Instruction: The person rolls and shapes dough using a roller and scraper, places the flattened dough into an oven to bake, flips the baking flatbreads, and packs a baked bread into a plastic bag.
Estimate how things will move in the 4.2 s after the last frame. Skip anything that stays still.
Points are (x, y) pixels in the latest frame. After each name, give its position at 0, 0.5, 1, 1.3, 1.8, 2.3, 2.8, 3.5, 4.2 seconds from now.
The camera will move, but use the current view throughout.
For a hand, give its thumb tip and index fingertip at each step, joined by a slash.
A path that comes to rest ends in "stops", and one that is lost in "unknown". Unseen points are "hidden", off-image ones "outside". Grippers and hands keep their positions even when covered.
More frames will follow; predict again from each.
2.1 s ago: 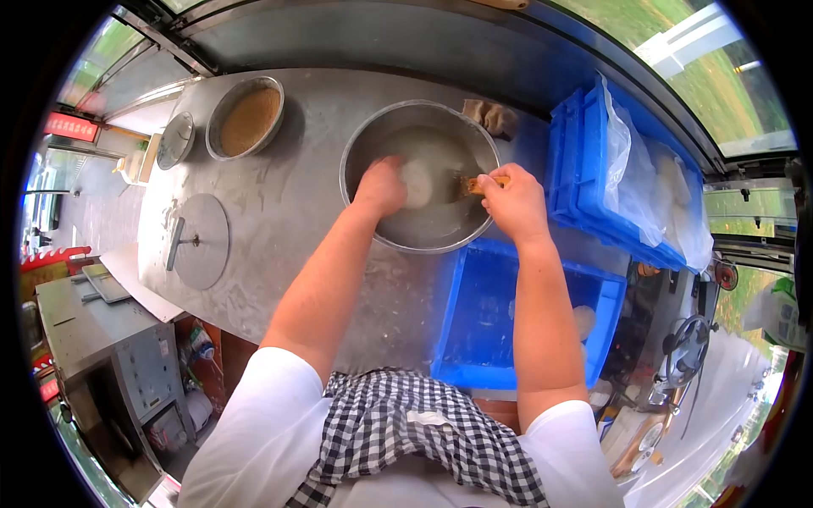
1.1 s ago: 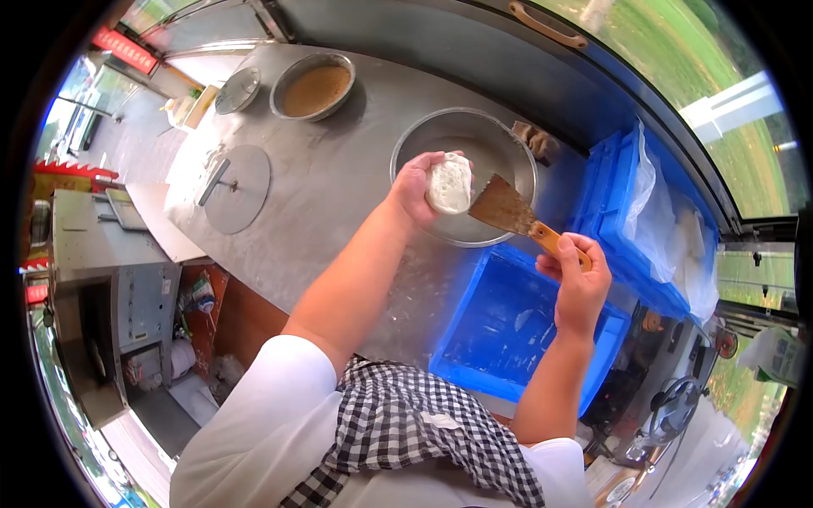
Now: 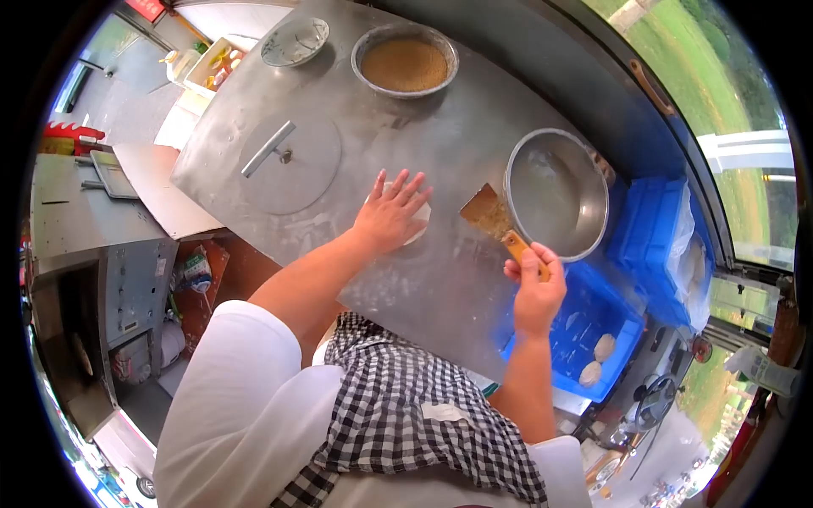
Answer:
white dough piece: (405, 218) (406, 219) (394, 212) (383, 202) (392, 212) stops
metal scraper with wooden handle: (500, 227) (470, 200) stops
left hand: (420, 226)/(428, 194) (390, 205)/(390, 175) (337, 218)/(334, 191) stops
right hand: (531, 251)/(531, 247) (465, 249)/(471, 223) (366, 217)/(374, 179) (337, 221)/(349, 184) (405, 98)/(386, 103) (427, 37)/(418, 43) (405, 151)/(390, 161) (403, 198)/(390, 207) (400, 177)/(382, 185)

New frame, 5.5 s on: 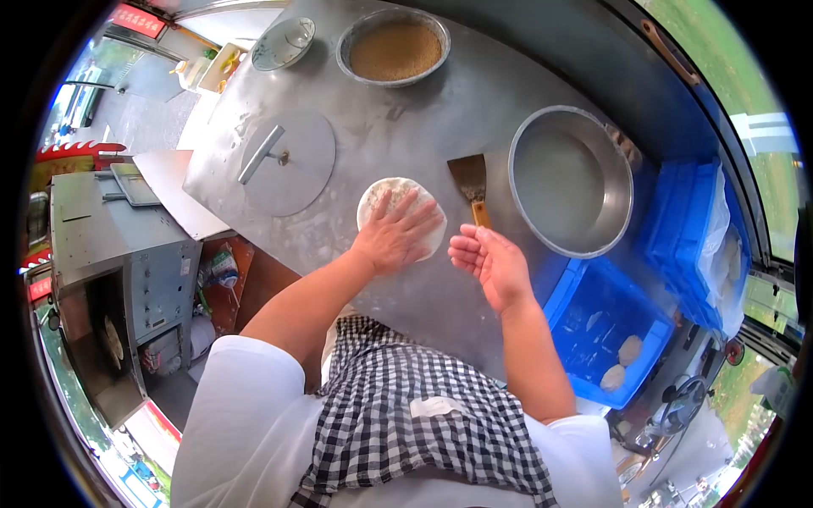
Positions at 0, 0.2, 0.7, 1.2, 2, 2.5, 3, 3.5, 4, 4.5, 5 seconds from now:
left hand: (428, 246)/(441, 211) (420, 266)/(436, 233) (346, 244)/(353, 223) (305, 247)/(301, 225) (336, 252)/(339, 230) (420, 289)/(428, 242) (427, 238)/(434, 194) (398, 274)/(408, 235) (372, 250)/(364, 205) (294, 255)/(269, 220) (252, 267)/(237, 244)
right hand: (482, 229)/(463, 229) (466, 210)/(448, 209) (373, 203)/(393, 174) (343, 229)/(359, 189) (355, 258)/(368, 223) (458, 243)/(461, 231) (462, 235)/(464, 224) (437, 221)/(433, 216) (420, 196)/(407, 198) (361, 185)/(357, 190) (377, 218)/(381, 204)

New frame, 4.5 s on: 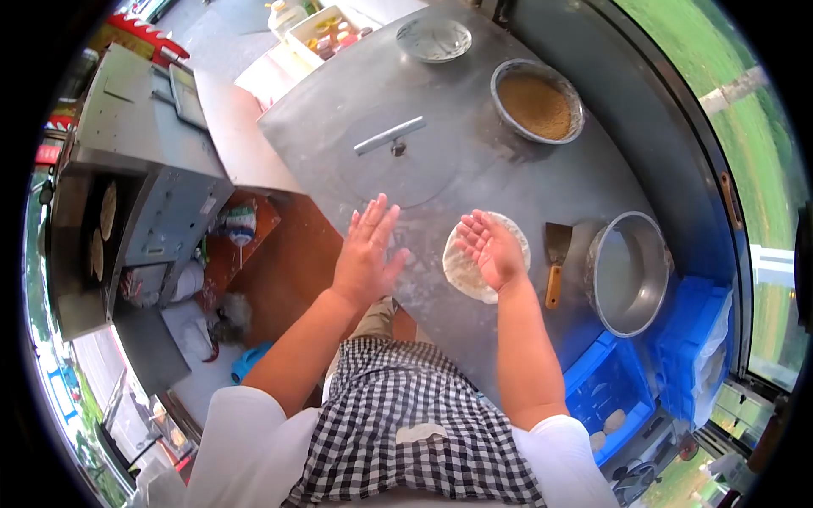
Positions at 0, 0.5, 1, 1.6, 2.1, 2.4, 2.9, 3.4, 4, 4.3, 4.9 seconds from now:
left hand: (401, 253)/(395, 208) (349, 246)/(341, 215) (412, 258)/(410, 225) (366, 341)/(375, 303) (264, 393)/(267, 378) (279, 406)/(291, 394) (258, 377)/(262, 368) (216, 404)/(230, 410) (179, 499)/outside (178, 498)/(183, 504) (173, 507)/(178, 505)
right hand: (487, 215)/(474, 216) (488, 250)/(493, 238) (497, 270)/(499, 257) (472, 264)/(475, 246) (267, 320)/(270, 298) (250, 373)/(258, 364) (227, 290)/(239, 281) (201, 367)/(211, 358) (159, 356)/(159, 348) (165, 348)/(167, 342) (175, 359)/(177, 354)

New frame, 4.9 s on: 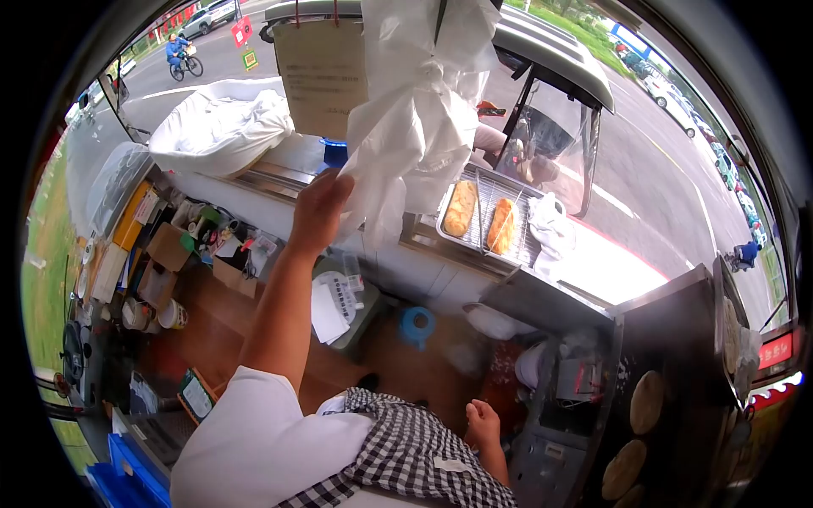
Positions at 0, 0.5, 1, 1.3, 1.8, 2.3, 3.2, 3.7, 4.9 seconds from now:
clear plastic bag: (375, 178) (360, 190) (329, 246) (306, 298) (292, 331) (390, 350) (506, 408) (515, 397) (560, 400)
left hand: (352, 182)/(354, 179) (334, 196)/(341, 181) (309, 256)/(320, 248) (276, 277)/(300, 279) (269, 305)/(290, 323) (382, 342)/(399, 325) (511, 395)/(518, 384) (546, 377)/(531, 377) (556, 375)/(554, 380)
right hand: (468, 406)/(473, 401) (454, 401)/(459, 397) (442, 394)/(447, 389) (432, 358)/(435, 348) (343, 316)/(341, 303) (412, 349)/(410, 352) (515, 408)/(508, 407) (527, 419)/(526, 416) (558, 410)/(560, 417)

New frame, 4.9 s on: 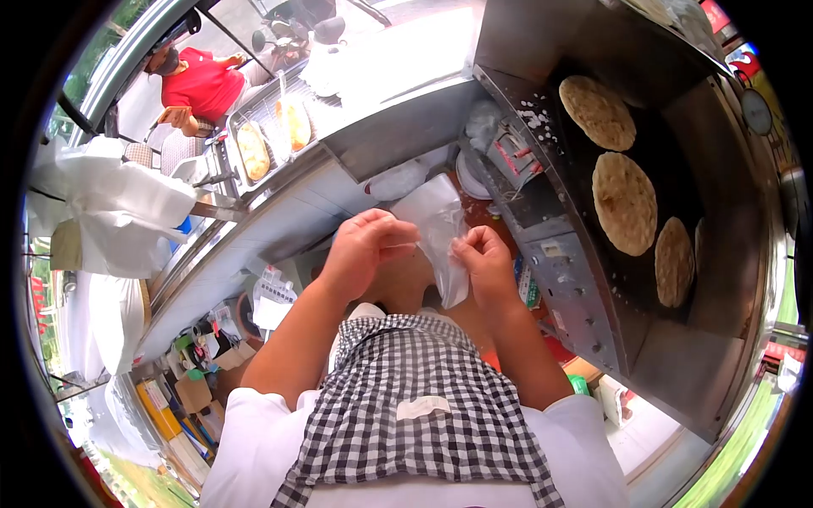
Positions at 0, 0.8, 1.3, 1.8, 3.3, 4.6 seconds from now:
clear plastic bag: (436, 231) (382, 206) (376, 234) (399, 197) (678, 34) (277, 189)
round baked flatbread: outside outside outside outside hidden (292, 194)
left hand: (390, 216)/(400, 220) (349, 170)/(349, 174) (336, 202)/(342, 194) (369, 63)/(400, 86) outside/(599, 8) (251, 117)/(253, 128)
right hand: (451, 240)/(462, 244) (415, 233)/(461, 180) (444, 227)/(436, 220) (441, 237)/(399, 234) unknown

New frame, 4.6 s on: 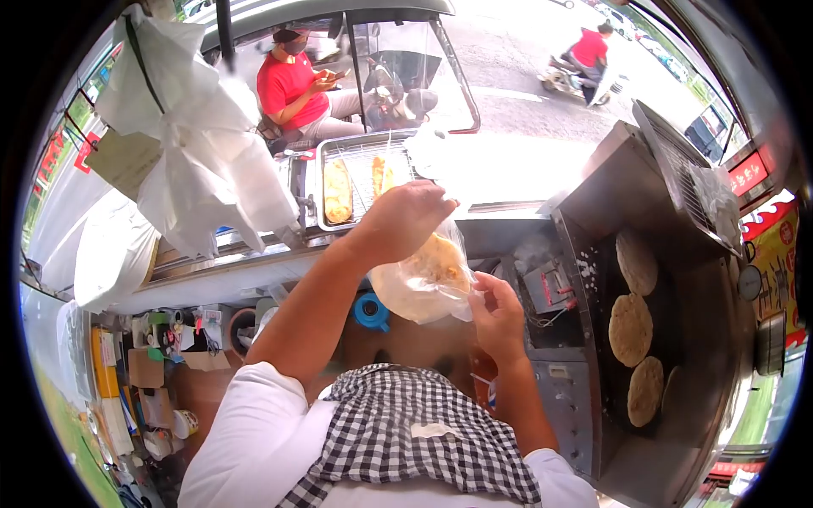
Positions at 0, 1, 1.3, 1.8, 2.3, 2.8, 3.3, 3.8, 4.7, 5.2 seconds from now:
clear plastic bag: (424, 269) (409, 250) (389, 274) (316, 267) (299, 272) (316, 287) (328, 268) (322, 229) hidden hidden
round baked flatbread: (420, 274) (411, 259) (391, 283) (322, 276) (307, 280) (319, 293) (331, 275) (320, 228) hidden hidden
left hand: (451, 205)/(437, 210) (439, 274)/(434, 273) (393, 267)/(395, 262) (324, 268)/(327, 260) (311, 272)/(309, 266) (318, 269)/(323, 265) (302, 247)/(327, 234) (303, 197)/(302, 195) (310, 309)/(300, 299) (314, 313)/(306, 308)
right hand: (472, 296)/(476, 276) (439, 291)/(437, 256) (405, 267)/(409, 260) (340, 279)/(345, 268) (322, 270)/(323, 259) (332, 261)/(328, 245) (323, 250)/(325, 226) (341, 200)/(343, 188) (297, 66)/(303, 67) (321, 85)/(326, 79)

